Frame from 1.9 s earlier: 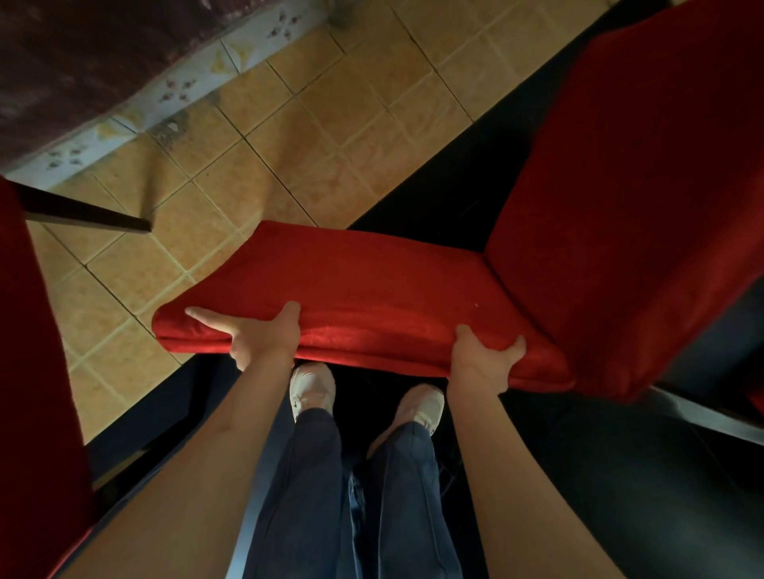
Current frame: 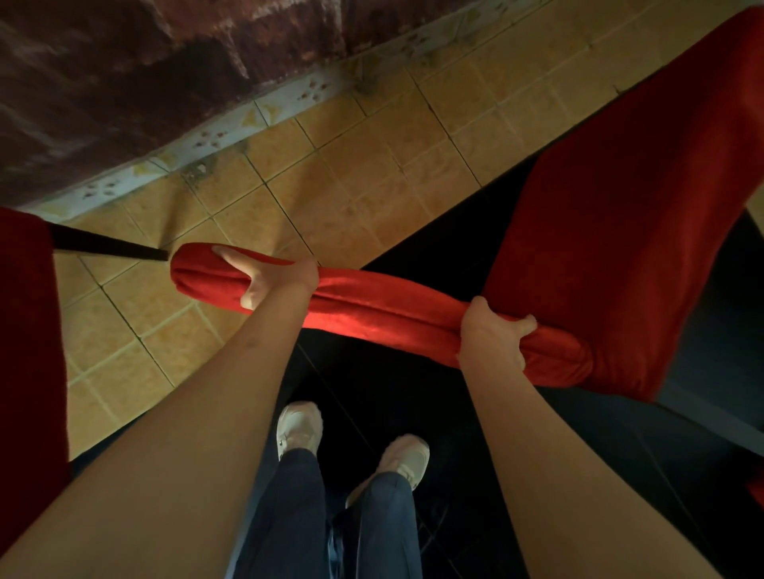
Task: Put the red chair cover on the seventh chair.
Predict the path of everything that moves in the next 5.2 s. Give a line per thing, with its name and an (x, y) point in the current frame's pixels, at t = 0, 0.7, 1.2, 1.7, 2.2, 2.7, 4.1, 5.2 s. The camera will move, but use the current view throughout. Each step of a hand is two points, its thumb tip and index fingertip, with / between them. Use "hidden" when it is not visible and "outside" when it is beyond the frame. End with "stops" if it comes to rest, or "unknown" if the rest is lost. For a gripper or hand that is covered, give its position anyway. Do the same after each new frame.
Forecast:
chair with red cover: (543, 298) (501, 326) (382, 310) (324, 288) (313, 302) (323, 313) (441, 425) hidden
left hand: (309, 258)/(216, 252) (191, 327)/(126, 303) (200, 273)/(171, 242) (176, 270)/(209, 225) (176, 271)/(226, 239) (181, 273)/(222, 257) outside/(151, 223) unknown
right hand: (478, 299)/(531, 318) (322, 280)/(377, 243) (238, 287)/(271, 231) (234, 289)/(289, 269) (235, 289)/(292, 272) (235, 288)/(290, 273) (198, 330)/(322, 289) unknown

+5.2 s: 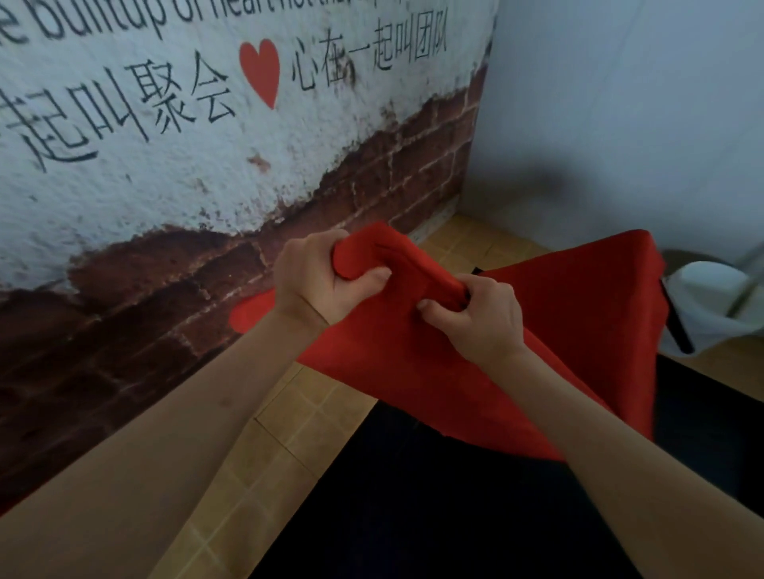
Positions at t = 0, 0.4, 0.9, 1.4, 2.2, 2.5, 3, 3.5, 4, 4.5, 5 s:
chair with red cover: (501, 346) (566, 352) (612, 340) (661, 310) outside outside outside outside outside outside outside
left hand: (389, 257)/(359, 247) (515, 225)/(449, 220) (637, 220)/(552, 197) outside/(651, 163) outside outside outside outside outside outside outside
right hand: (417, 299)/(444, 315) (523, 274)/(537, 300) (623, 263)/(606, 278) (708, 240)/(723, 283) outside outside outside outside outside outside outside

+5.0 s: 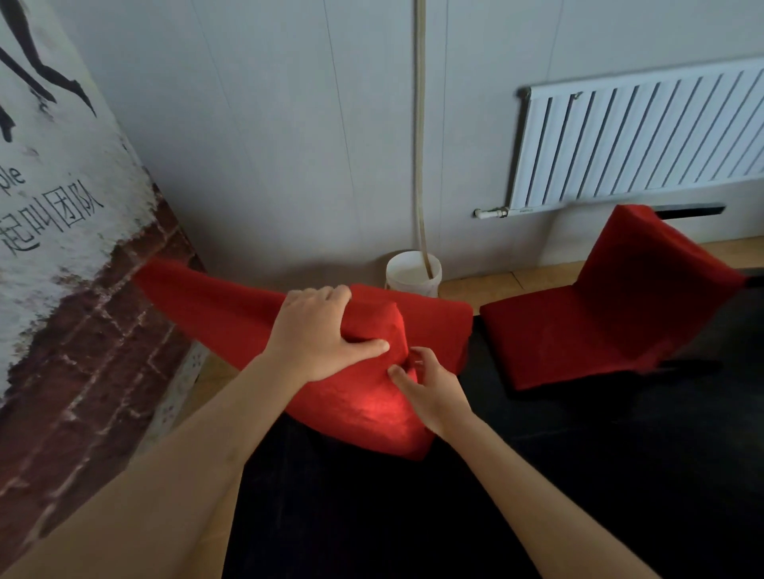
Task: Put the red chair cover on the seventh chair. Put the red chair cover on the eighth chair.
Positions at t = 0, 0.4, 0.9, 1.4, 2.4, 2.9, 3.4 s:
chair with red cover: (352, 370) (352, 357) (350, 402) (350, 402) (350, 402) (350, 402) hidden
left hand: (386, 343)/(345, 307) (389, 320)/(369, 264) (506, 221)/(477, 176) (599, 179)/(571, 145) (618, 231)/(596, 216) (590, 302)/(569, 289) (562, 359)/(539, 356)
right hand: (388, 362)/(406, 346) (455, 360)/(481, 326) (549, 260)/(576, 222) (635, 218)/(656, 191) (646, 239)/(660, 221) (609, 308)/(618, 295) (587, 353)/(602, 346)

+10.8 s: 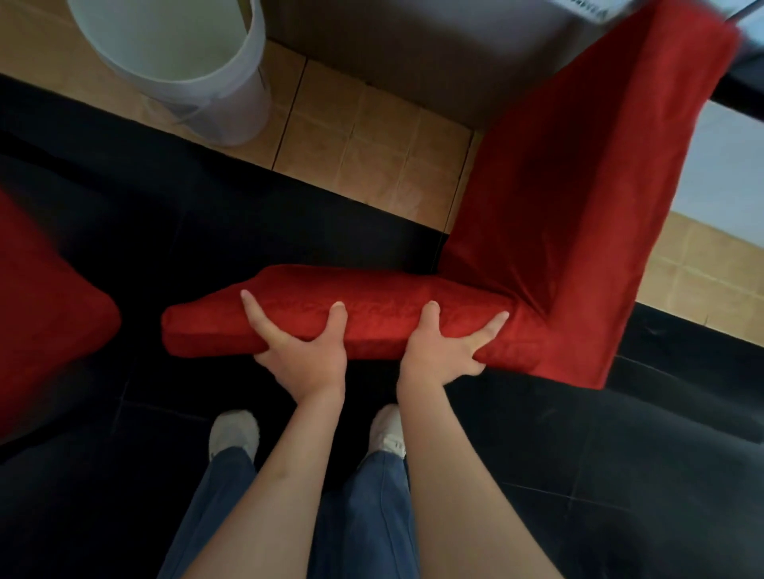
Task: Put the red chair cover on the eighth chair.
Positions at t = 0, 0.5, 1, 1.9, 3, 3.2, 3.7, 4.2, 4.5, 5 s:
chair with red cover: (513, 269) (508, 263) (510, 264) (487, 309) (447, 333) (443, 337) (410, 340) (394, 340) (393, 346) (383, 338)
left hand: (338, 297)/(239, 289) (338, 297)/(239, 289) (336, 305)/(238, 293) (313, 320)/(215, 296) (215, 347)/(117, 320) (186, 340)/(103, 319) (175, 304)/(171, 285) (177, 314)/(182, 286) (174, 312)/(173, 304) (165, 313)/(178, 312)
right hand: (431, 295)/(506, 309) (432, 308)/(490, 318) (430, 310)/(507, 326) (411, 335)/(481, 362) (369, 340)/(439, 324) (324, 334)/(381, 300) (241, 327)/(288, 294) (242, 332)/(293, 299) (228, 350)/(294, 305) (223, 357)/(293, 304)

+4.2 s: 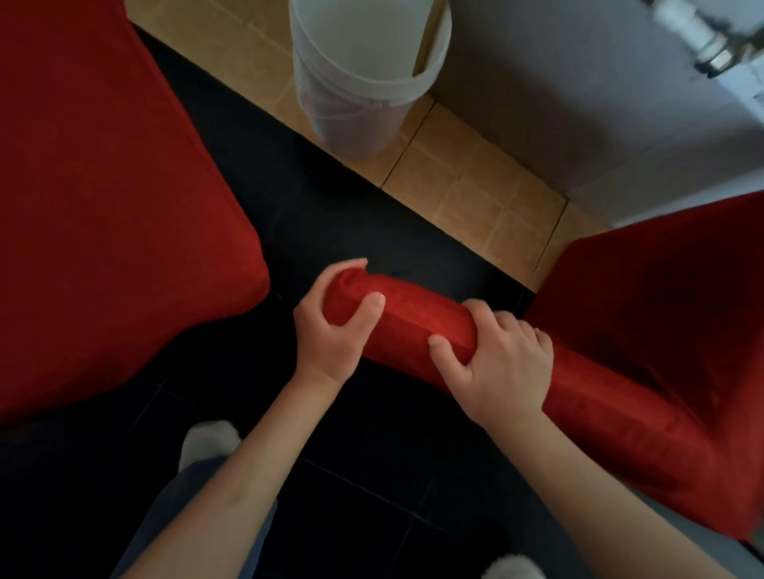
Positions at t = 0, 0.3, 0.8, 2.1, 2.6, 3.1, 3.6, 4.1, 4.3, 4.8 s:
chair with red cover: (597, 376) (598, 383) (584, 372) (719, 415) outside hidden hidden hidden hidden hidden
left hand: (379, 289)/(372, 263) (373, 287)/(371, 278) (366, 286)/(363, 289) (463, 298)/(453, 313) unknown
right hand: (434, 328)/(461, 308) (416, 345)/(462, 315) (410, 352)/(464, 313) (512, 384)/(560, 365) outside unknown

